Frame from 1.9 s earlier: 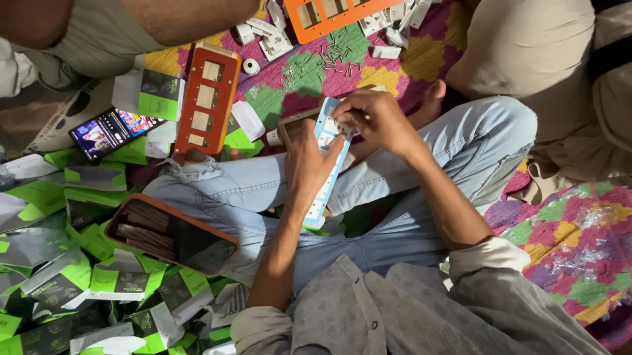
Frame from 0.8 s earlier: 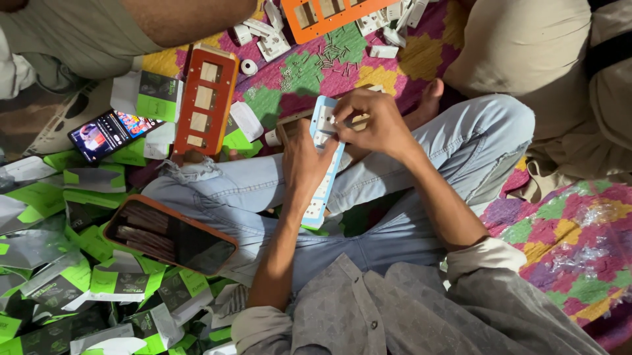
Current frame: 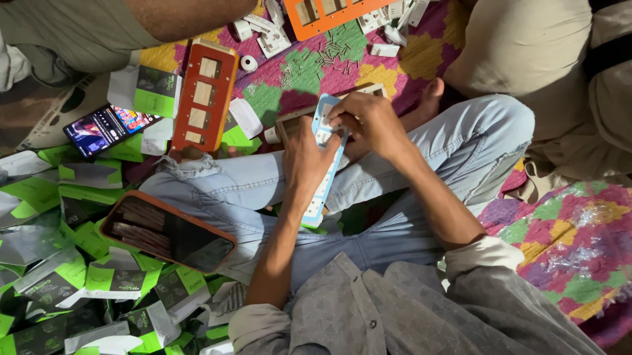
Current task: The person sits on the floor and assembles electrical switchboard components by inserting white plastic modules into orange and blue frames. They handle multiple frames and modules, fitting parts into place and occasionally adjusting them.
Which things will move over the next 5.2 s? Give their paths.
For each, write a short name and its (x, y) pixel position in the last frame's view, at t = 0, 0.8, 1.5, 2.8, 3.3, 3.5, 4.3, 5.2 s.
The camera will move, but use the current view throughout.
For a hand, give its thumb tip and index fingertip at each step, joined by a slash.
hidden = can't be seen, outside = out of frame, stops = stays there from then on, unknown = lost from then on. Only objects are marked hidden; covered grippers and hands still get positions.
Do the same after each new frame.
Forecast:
blue switchboard plate with cream back and white modules: (325, 162) (327, 161) (323, 155) (289, 151) (311, 151) (309, 154) (310, 155) (302, 153)
left hand: (338, 135)/(318, 127) (358, 148)/(323, 125) (345, 142)/(313, 110) (259, 124)/(287, 97) (291, 123)/(316, 110) (290, 126)/(317, 112) (290, 126)/(320, 115) (273, 126)/(308, 112)
right hand: (342, 120)/(334, 115) (328, 115)/(338, 109) (349, 90)/(339, 87) (316, 63)/(319, 59) (326, 98)/(323, 90) (323, 98)/(320, 93) (322, 103)/(319, 97) (316, 124)/(313, 109)

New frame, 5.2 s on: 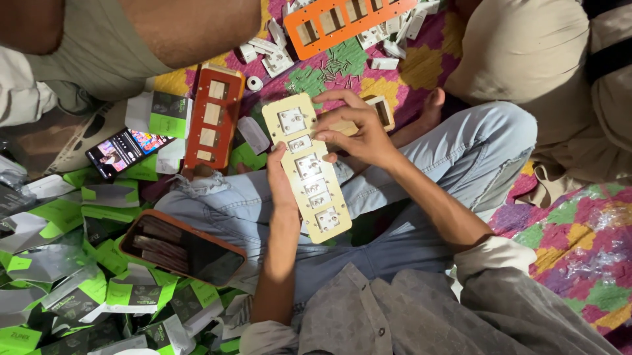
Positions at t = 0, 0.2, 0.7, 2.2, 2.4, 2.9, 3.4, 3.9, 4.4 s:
blue switchboard plate with cream back and white modules: (307, 168) (307, 166) (308, 166) (305, 165) (313, 166) (315, 160) stops
left hand: (279, 143)/(312, 128) (279, 143)/(312, 127) (280, 144)/(310, 127) (281, 144)/(307, 122) (299, 143)/(278, 124) (305, 139)/(283, 126) (297, 132)/(291, 122) stops
right hand: (319, 140)/(316, 126) (318, 141)/(315, 126) (321, 140)/(315, 113) (316, 140)/(320, 121) (315, 157)/(304, 128) (324, 132)/(315, 126) (338, 94)/(346, 84) (340, 89)/(340, 82) (345, 90)/(334, 79)

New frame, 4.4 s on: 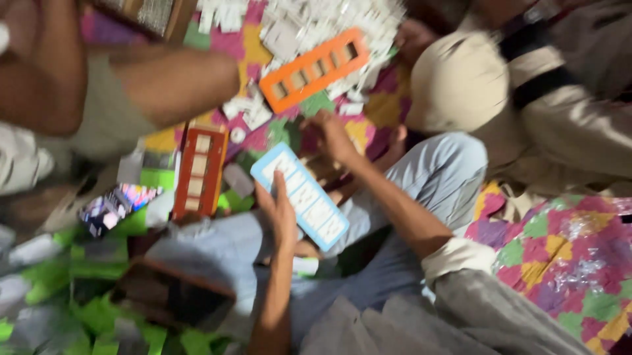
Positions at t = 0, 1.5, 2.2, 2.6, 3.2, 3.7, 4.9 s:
blue switchboard plate with cream back and white modules: (299, 195) (303, 197) (308, 189) (298, 199) (255, 197) (278, 192) (298, 191)
left hand: (277, 174)/(270, 163) (281, 177)/(272, 166) (330, 188)/(295, 155) (296, 184)/(271, 160) (228, 186)/(229, 160) (257, 181)/(250, 154) (289, 178)/(277, 155)
right hand: (319, 134)/(308, 125) (292, 168)/(297, 158) (310, 156)/(305, 152) (303, 155)/(290, 150) (288, 142)/(282, 135) (293, 127)/(292, 124) (293, 153)/(294, 144)

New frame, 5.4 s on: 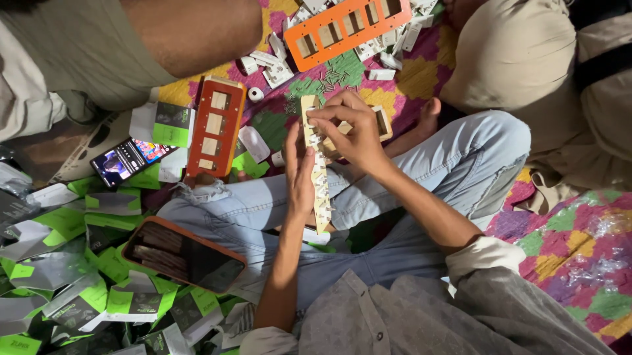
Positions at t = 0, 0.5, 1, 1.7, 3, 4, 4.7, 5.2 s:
blue switchboard plate with cream back and white modules: (317, 165) (318, 164) (318, 164) (319, 164) (315, 163) (276, 162) (279, 160) (294, 160)
left hand: (310, 149)/(298, 123) (313, 149)/(301, 122) (313, 149)/(302, 122) (313, 148)/(301, 122) (314, 149)/(300, 123) (244, 147)/(263, 121) (249, 145)/(262, 123) (277, 144)/(265, 120)
right hand: (315, 122)/(312, 112) (316, 122)/(318, 112) (315, 122)/(320, 112) (316, 123)/(318, 113) (326, 124)/(331, 123) (311, 104)/(304, 98) (291, 106)/(289, 99) (311, 97)/(313, 95)

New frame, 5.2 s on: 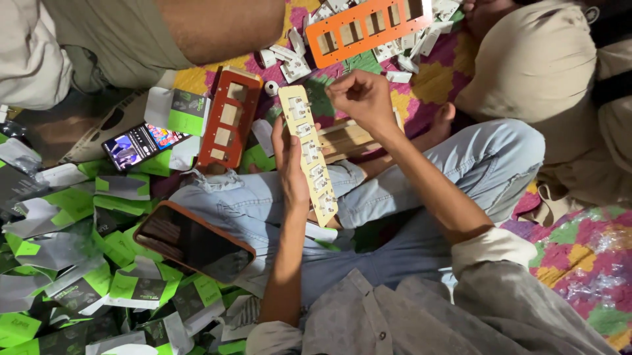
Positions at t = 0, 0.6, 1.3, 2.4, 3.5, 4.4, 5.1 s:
blue switchboard plate with cream back and white modules: (309, 155) (324, 156) (328, 156) stops
left hand: (294, 138)/(283, 113) (322, 141)/(310, 115) stops
right hand: (331, 93)/(333, 91) (337, 113)/(333, 106) (333, 115)/(337, 104) (332, 116)/(336, 106) (327, 114)/(334, 105) stops

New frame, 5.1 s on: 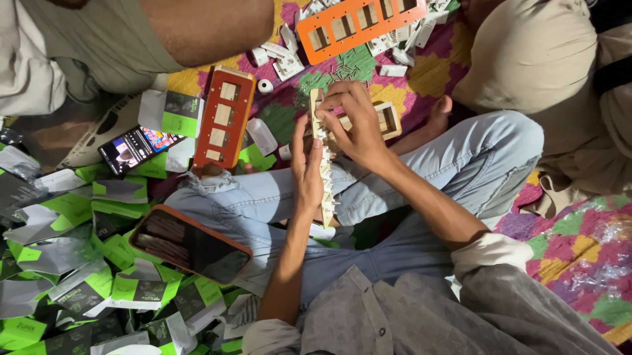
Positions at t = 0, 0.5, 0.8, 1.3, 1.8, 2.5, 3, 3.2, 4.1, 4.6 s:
blue switchboard plate with cream back and white modules: (324, 159) (324, 159) (325, 159) (328, 159) (326, 159) (322, 166) (282, 155) (270, 155) (290, 153) (305, 154)
left hand: (317, 141)/(305, 116) (318, 140)/(306, 116) (321, 140)/(308, 116) (324, 142)/(313, 118) (321, 142)/(309, 117) (314, 141)/(310, 116) (259, 141)/(249, 121) (243, 144)/(231, 124) (269, 138)/(259, 115) (298, 138)/(284, 114)
right hand: (317, 114)/(324, 105) (318, 113)/(325, 108) (321, 112)/(328, 104) (323, 109)/(331, 100) (320, 114)/(327, 103) (330, 121)/(322, 111) (330, 90)/(327, 84) (326, 98)/(323, 92) (300, 107)/(297, 100) (329, 99)/(328, 91)

